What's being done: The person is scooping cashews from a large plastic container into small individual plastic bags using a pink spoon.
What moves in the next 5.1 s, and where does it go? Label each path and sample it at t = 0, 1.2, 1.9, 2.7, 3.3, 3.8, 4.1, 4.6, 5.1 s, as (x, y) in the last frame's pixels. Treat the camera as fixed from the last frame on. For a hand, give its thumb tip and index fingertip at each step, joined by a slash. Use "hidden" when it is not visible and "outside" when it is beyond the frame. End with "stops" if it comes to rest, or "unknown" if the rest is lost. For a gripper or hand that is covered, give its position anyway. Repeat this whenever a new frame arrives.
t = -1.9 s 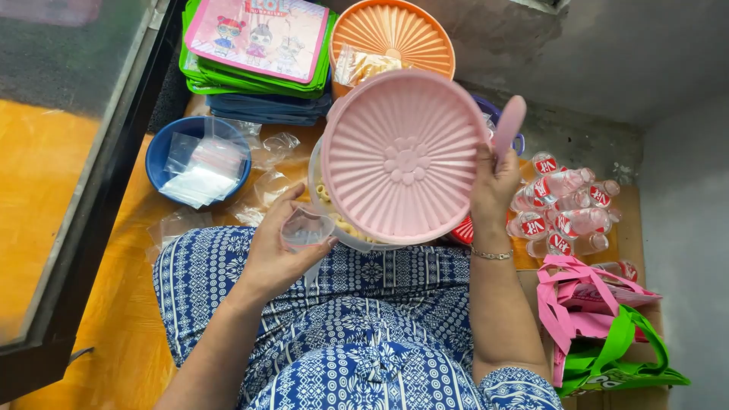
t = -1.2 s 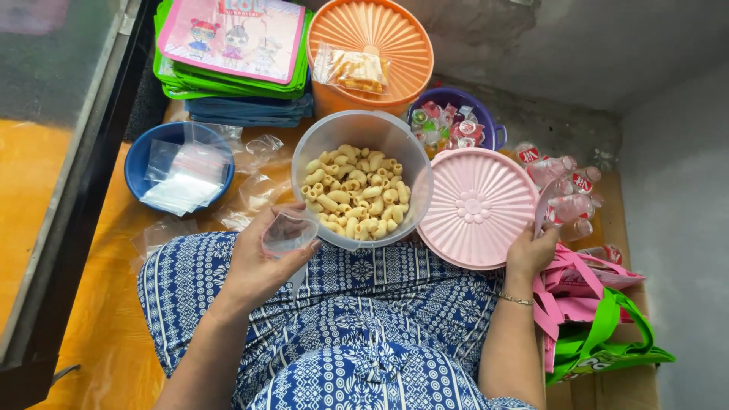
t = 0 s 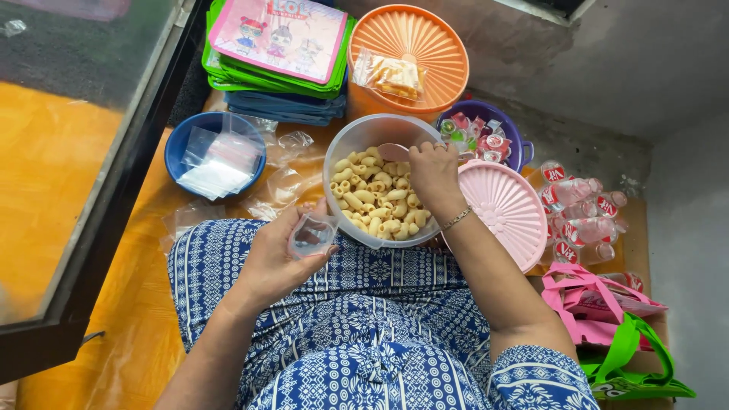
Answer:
pink plastic spoon: (408, 155) (402, 205) (429, 184) (457, 184) (451, 182) (445, 193) (458, 180) (441, 190) (473, 197)
small clear zip bag: (312, 237) (332, 243) (353, 211) (392, 205) (381, 232) (386, 237) (391, 232) (401, 227) (418, 229)
left hand: (335, 251)/(326, 225) (360, 261)/(348, 229) (371, 230)/(347, 189) (406, 225)/(392, 182) (405, 203)/(399, 187) (413, 213)/(414, 205) (421, 212)/(427, 194) (425, 194)/(429, 168) (402, 243)/(424, 193)
right hand: (417, 160)/(416, 161) (402, 203)/(393, 201) (440, 187)/(427, 184) (462, 179)/(452, 179) (453, 175)/(449, 176) (453, 198)/(457, 200) (470, 183)/(472, 184) (426, 205)/(434, 192) (447, 195)/(458, 189)

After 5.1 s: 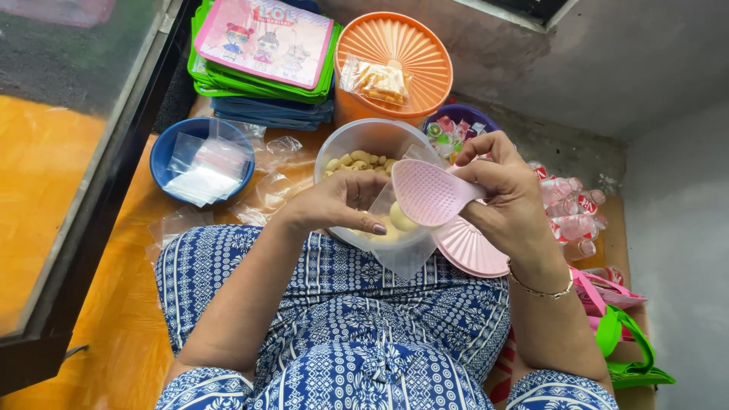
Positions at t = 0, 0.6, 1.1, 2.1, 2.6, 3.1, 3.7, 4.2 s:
pink plastic spoon: (458, 192) (458, 193) (477, 194) (464, 204) (464, 206) (461, 208) (450, 219) (448, 226)
small clear zip bag: (406, 225) (401, 215) (409, 190) (400, 196) (402, 189) (401, 189) (395, 201) (388, 199)
left hand: (390, 239)/(411, 191) (393, 236)/(398, 212) (372, 231)/(392, 168) (382, 210)/(386, 199) (385, 198)/(390, 192) (399, 217)/(387, 186) (386, 213)/(387, 187) (369, 187)/(374, 176)
right hand: (432, 191)/(443, 185) (437, 195)/(441, 189) (449, 182)/(447, 179) (445, 195)/(438, 185) (444, 197)/(439, 189) (438, 201)/(433, 192) (429, 219)/(429, 210) (422, 225)/(420, 217)

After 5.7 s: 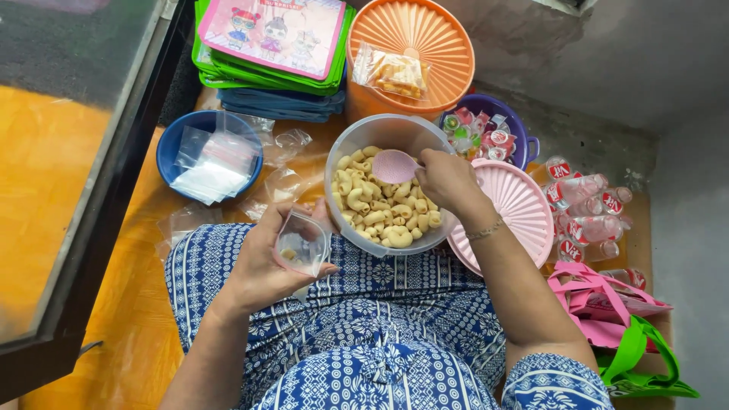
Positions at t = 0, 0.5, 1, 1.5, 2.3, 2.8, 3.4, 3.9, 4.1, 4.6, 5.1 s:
pink plastic spoon: (412, 169) (395, 191) (409, 184) (464, 185) (503, 139) (478, 162) (493, 169) (487, 182) (471, 194) (464, 147) (401, 180)
small clear zip bag: (302, 247) (298, 246) (323, 240) (381, 218) (423, 202) (429, 211) (425, 205) (420, 204) (414, 198) (381, 197) (318, 217)
left hand: (336, 272)/(312, 216) (329, 269)/(309, 219) (353, 266)/(334, 214) (405, 242)/(378, 191) (451, 214)/(419, 167) (462, 216)/(426, 143) (429, 210)/(438, 197) (431, 215)/(436, 184) (439, 243)/(399, 140) (400, 222)/(363, 180) (338, 238)/(312, 184)
right hand: (415, 173)/(418, 168) (392, 187)/(387, 190) (418, 187)/(408, 180) (482, 185)/(463, 178) (505, 142)/(509, 133) (453, 171)/(460, 156) (465, 185)/(473, 179) (456, 194)/(465, 188) (441, 205)/(453, 199) (473, 165)/(458, 150) (409, 180)/(408, 186)

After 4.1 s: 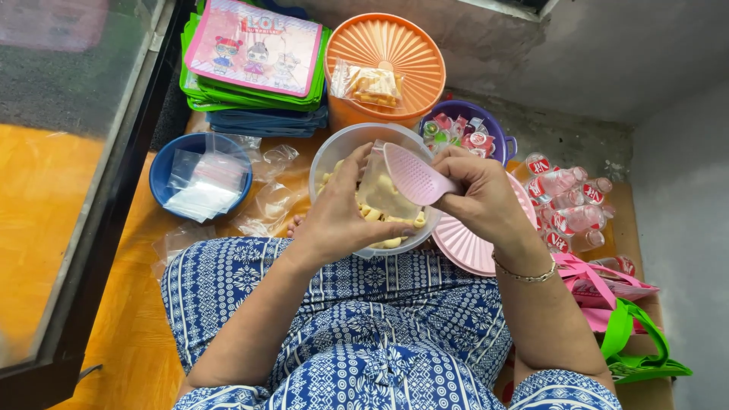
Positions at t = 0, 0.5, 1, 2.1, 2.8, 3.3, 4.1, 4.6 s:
pink plastic spoon: (440, 186) (431, 144) (385, 185) (430, 176) (438, 185) (462, 126) (446, 171) (440, 175)
small clear zip bag: (387, 194) (358, 196) (299, 218) (345, 211) (379, 224) (396, 199) (401, 214) (399, 217)
left hand: (414, 234)/(370, 142) (377, 217)/(340, 181) (319, 236)/(292, 188) (354, 233)/(332, 191) (400, 244)/(375, 205) (410, 216)/(385, 176) (412, 223)/(408, 196) (411, 220)/(409, 193)
right hand: (413, 198)/(424, 192) (440, 159)/(427, 148) (393, 184)/(393, 190) (442, 179)/(426, 177) (443, 184)/(437, 181) (475, 142)/(474, 117) (422, 183)/(424, 180) (423, 187)/(424, 184)

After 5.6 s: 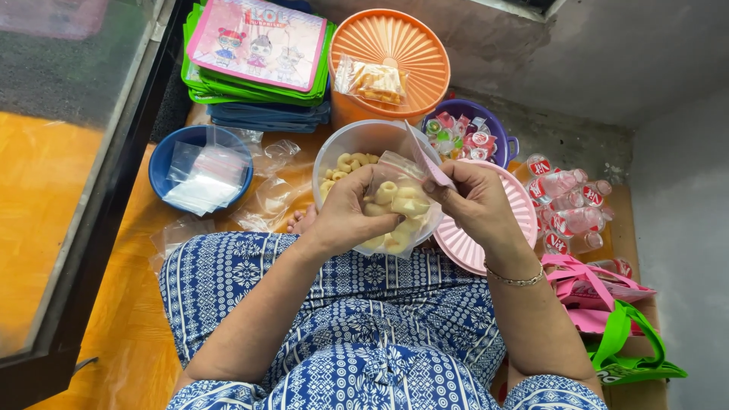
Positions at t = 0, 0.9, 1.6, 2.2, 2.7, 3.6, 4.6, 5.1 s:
pink plastic spoon: (439, 173) (436, 184) (444, 177) (451, 181) (453, 192) (449, 186) (538, 187) (555, 205)
small clear zip bag: (399, 206) (399, 213) (404, 216) (404, 225) (408, 233) (403, 232) (379, 220) (345, 220)
left hand: (407, 218)/(402, 183) (412, 220)/(402, 179) (418, 220)/(408, 186) (415, 220)/(416, 204) (413, 208)/(428, 209) (394, 187)/(407, 196) (365, 182)/(374, 187) (324, 182)/(334, 188)
right hand: (420, 184)/(426, 189) (418, 214)/(414, 188) (416, 218)/(417, 187) (431, 215)/(431, 196) (418, 214)/(427, 207) (432, 199)/(437, 199) (524, 196)/(540, 198) (546, 225)/(550, 228)

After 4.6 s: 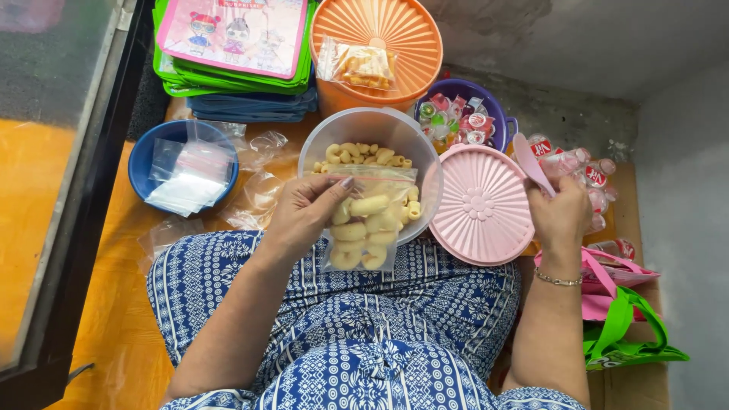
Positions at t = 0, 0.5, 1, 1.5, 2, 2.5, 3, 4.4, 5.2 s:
round pink ribbed lid: (481, 205) (491, 203) (469, 204) (361, 180) (366, 180) (367, 172) stops
pink plastic spoon: (538, 173) (555, 188) (571, 181) (434, 161) (435, 152) (436, 152) (427, 155) (390, 186) (390, 186)
small clear zip bag: (367, 220) (331, 221) (316, 223) (279, 229) (282, 226) (294, 228) (312, 233) (409, 277) (398, 286)
left hand: (350, 180)/(361, 184) (306, 182)/(318, 186) (282, 185)/(298, 188) (246, 184)/(262, 185) (250, 189)/(265, 189) (265, 190)/(279, 193) (291, 198)/(304, 198) (395, 275)/(406, 272) (395, 294)/(394, 296)
right hand: (523, 181)/(540, 183) (547, 209)/(551, 211) (543, 193)/(541, 187) (434, 175)/(437, 162) (443, 169)/(443, 153) (438, 171)/(444, 158) (426, 171)/(438, 154) (411, 271)/(404, 267) (388, 278)/(391, 274)

